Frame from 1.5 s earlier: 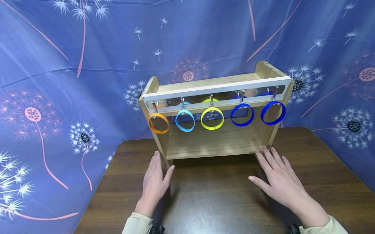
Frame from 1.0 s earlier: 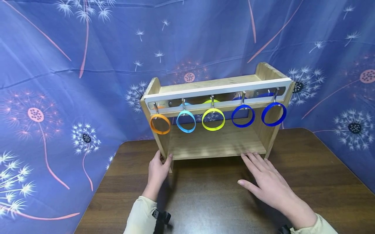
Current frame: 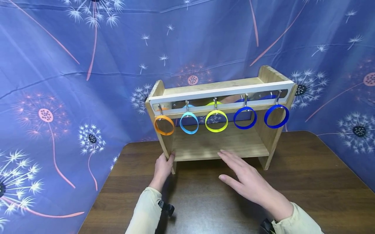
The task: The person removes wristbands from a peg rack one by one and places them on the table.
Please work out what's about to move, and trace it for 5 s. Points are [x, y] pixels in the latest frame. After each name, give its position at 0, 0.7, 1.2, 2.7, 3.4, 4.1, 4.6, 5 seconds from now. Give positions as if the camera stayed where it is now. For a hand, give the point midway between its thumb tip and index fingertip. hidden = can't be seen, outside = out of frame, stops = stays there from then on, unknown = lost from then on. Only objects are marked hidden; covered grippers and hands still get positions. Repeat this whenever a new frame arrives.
orange wristband: [164, 125] [164, 125] [164, 125] [164, 125] [163, 127] [162, 127] [162, 133] [169, 144]
right hand: [223, 166] [209, 159] [196, 152] [174, 135] [171, 137] [172, 132] [175, 137] [182, 147]

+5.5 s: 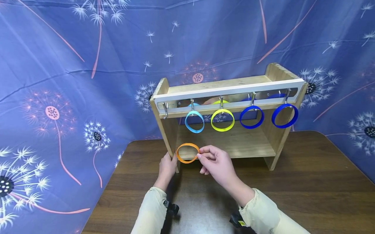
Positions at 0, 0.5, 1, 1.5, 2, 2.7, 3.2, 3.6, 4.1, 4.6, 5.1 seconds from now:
orange wristband: [188, 153] [193, 165] [192, 177] [192, 187] [192, 192] stops
right hand: [201, 157] [206, 168] [204, 179] [202, 188] [203, 194] [205, 190] [205, 171] [207, 157] [209, 140] [208, 132] [206, 129]

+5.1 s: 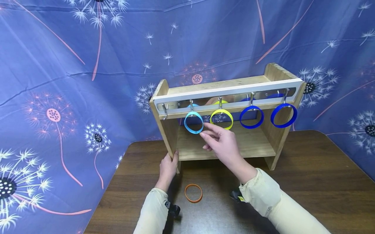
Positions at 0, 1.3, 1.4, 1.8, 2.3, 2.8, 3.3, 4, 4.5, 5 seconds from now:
light blue wristband: [194, 123] [194, 123] [194, 123] [193, 124] [196, 131] [201, 142] [206, 150] [211, 163] [214, 173] [215, 182]
right hand: [205, 129] [207, 128] [207, 128] [208, 127] [211, 135] [215, 145] [221, 154] [224, 165] [227, 175] [227, 184]

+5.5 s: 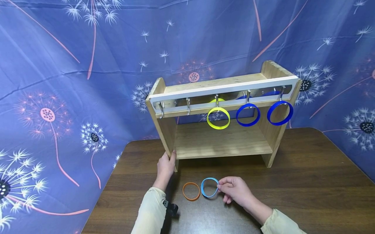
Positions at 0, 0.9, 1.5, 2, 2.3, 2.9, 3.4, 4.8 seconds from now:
right hand: [222, 188] [220, 193] [223, 186] [228, 169] [231, 159] [232, 148] [233, 137] [233, 126]

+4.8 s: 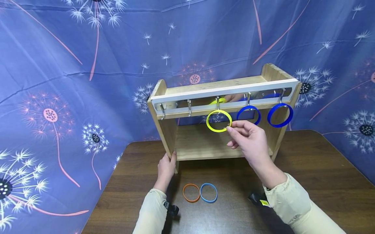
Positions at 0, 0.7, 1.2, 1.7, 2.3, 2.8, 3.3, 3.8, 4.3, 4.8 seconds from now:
yellow wristband: [219, 121] [218, 125] [216, 138] [218, 150] [226, 165] [227, 179] [227, 187] [227, 191] stops
right hand: [233, 128] [234, 128] [232, 143] [234, 153] [241, 168] [241, 180] [239, 187] [238, 191] [238, 193] [241, 191]

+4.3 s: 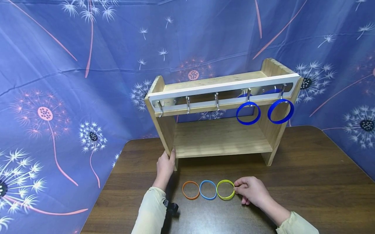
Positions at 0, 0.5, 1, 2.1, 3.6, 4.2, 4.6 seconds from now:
right hand: [238, 190] [240, 188] [243, 181] [261, 134] [260, 125] [264, 124] [267, 123]

